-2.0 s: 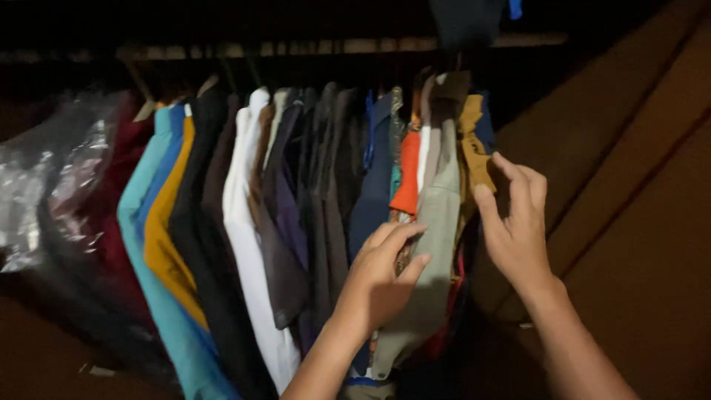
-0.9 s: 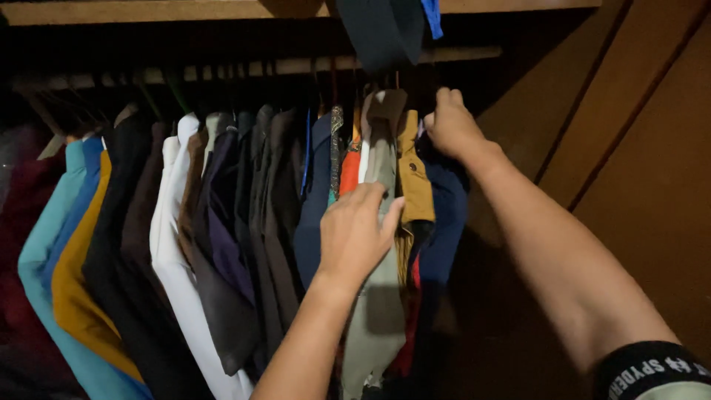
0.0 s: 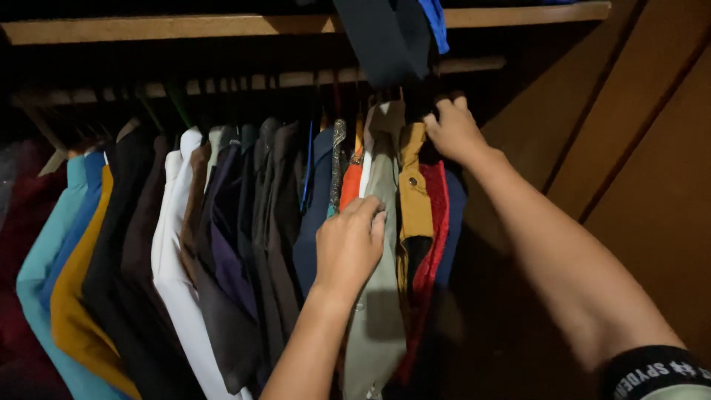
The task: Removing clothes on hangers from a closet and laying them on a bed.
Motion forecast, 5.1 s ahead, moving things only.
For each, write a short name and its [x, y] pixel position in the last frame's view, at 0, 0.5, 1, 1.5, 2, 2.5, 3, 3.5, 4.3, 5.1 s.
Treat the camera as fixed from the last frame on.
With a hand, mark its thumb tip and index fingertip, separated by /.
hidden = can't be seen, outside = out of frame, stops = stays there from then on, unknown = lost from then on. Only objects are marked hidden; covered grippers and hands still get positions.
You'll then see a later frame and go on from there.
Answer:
mustard vest bunched with red and navy clothes on hangers: [424, 222] [411, 222] [416, 225] [416, 225] [414, 227] [413, 228] [421, 221] [448, 252] outside outside
left hand: [383, 215]/[379, 210] [384, 212]/[375, 209] [397, 213]/[369, 205] [397, 213]/[368, 209] [398, 217]/[363, 205] [396, 217]/[366, 209] [396, 217]/[367, 205] [387, 219]/[360, 211] [449, 273]/[415, 191] [438, 374]/[349, 233]
right hand: [427, 116]/[435, 104] [402, 105]/[421, 97] [399, 114]/[417, 110] [406, 109]/[440, 96] [403, 104]/[424, 111] [403, 115]/[424, 108] [414, 104]/[436, 109] [433, 108]/[441, 77] [473, 203]/[471, 147] [467, 367]/[438, 269]

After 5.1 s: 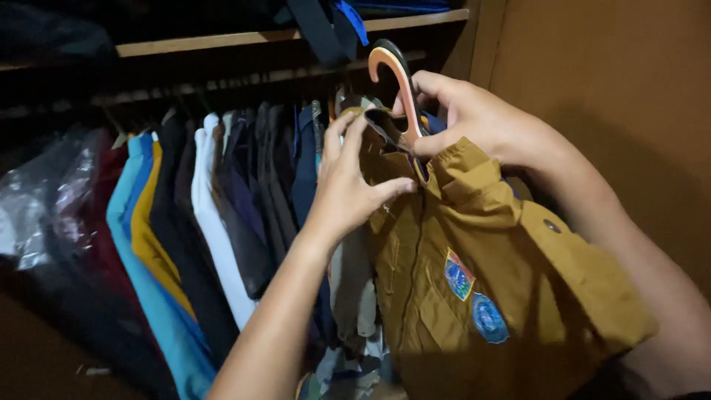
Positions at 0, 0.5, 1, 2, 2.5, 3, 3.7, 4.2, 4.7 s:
mustard vest bunched with red and navy clothes on hangers: [472, 283] [421, 335] outside outside outside hidden hidden hidden hidden
left hand: [410, 188]/[363, 113] [322, 202]/[291, 152] [226, 272]/[208, 222] outside unknown
right hand: [411, 151]/[398, 115] [346, 187]/[303, 142] [250, 247]/[195, 209] outside unknown

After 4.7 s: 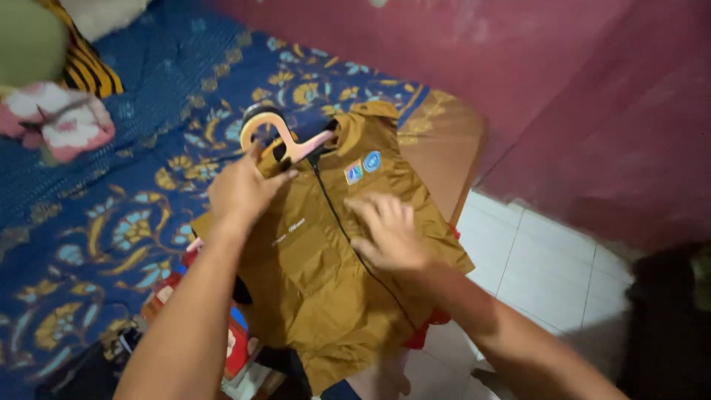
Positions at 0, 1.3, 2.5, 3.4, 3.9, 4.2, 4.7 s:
mustard vest bunched with red and navy clothes on hangers: [333, 247] [339, 256] outside hidden hidden hidden hidden
left hand: [296, 178]/[261, 147] [347, 304]/[332, 275] outside unknown
right hand: [353, 242]/[351, 199] [361, 318]/[362, 281] outside unknown

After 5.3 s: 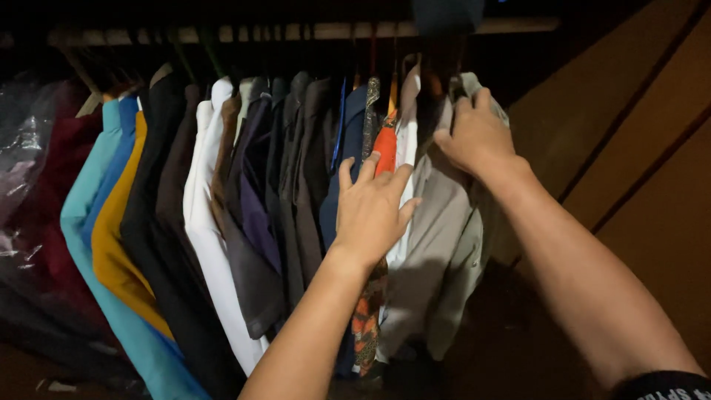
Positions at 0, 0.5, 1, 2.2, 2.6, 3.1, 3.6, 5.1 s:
bunch of white, beige and grey-green shirts on hangers: [439, 222] [434, 222] [432, 223] [459, 229] [463, 234] [490, 273] [538, 336] outside
left hand: [418, 201]/[405, 170] [420, 207]/[414, 185] [419, 209]/[413, 183] [405, 212]/[401, 184] [397, 218]/[394, 188] [415, 210]/[402, 177] [483, 118]/[450, 105] [571, 199]/[534, 227]
right hand: [435, 137]/[459, 104] [413, 115]/[451, 99] [415, 132]/[454, 91] [456, 112]/[476, 90] [456, 109]/[476, 80] [473, 156]/[492, 118] [499, 212]/[507, 177] [569, 326]/[569, 264]

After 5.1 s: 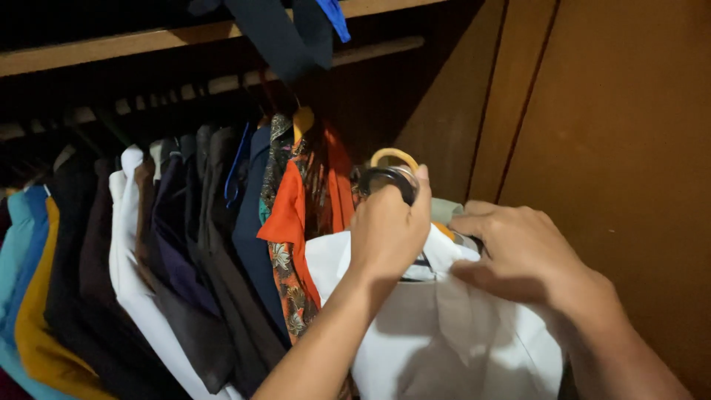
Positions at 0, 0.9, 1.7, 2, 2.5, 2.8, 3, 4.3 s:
bunch of white, beige and grey-green shirts on hangers: [444, 328] outside outside hidden hidden hidden hidden hidden
left hand: [423, 172]/[416, 201] [295, 251]/[281, 297] outside unknown
right hand: [454, 269]/[451, 225] [353, 333]/[320, 313] outside outside unknown

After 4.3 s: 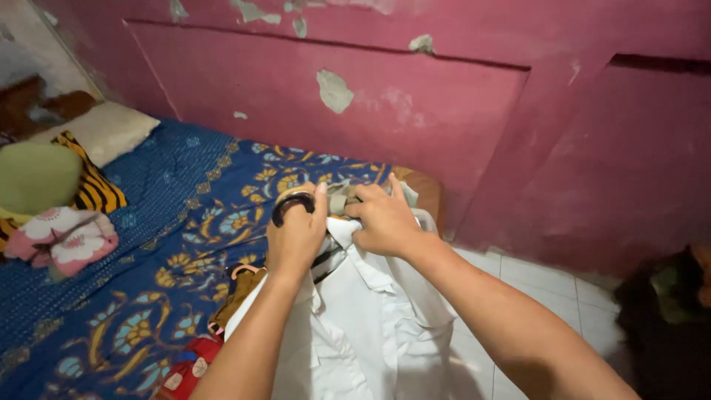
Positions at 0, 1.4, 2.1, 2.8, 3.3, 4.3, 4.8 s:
bunch of white, beige and grey-green shirts on hangers: [355, 317] [340, 296] [344, 301] [344, 301] hidden hidden hidden
left hand: [323, 187]/[318, 197] [314, 299]/[297, 274] [431, 378]/[432, 374] unknown
right hand: [362, 236]/[349, 221] [364, 354]/[362, 325] [465, 385]/[462, 344] outside outside unknown

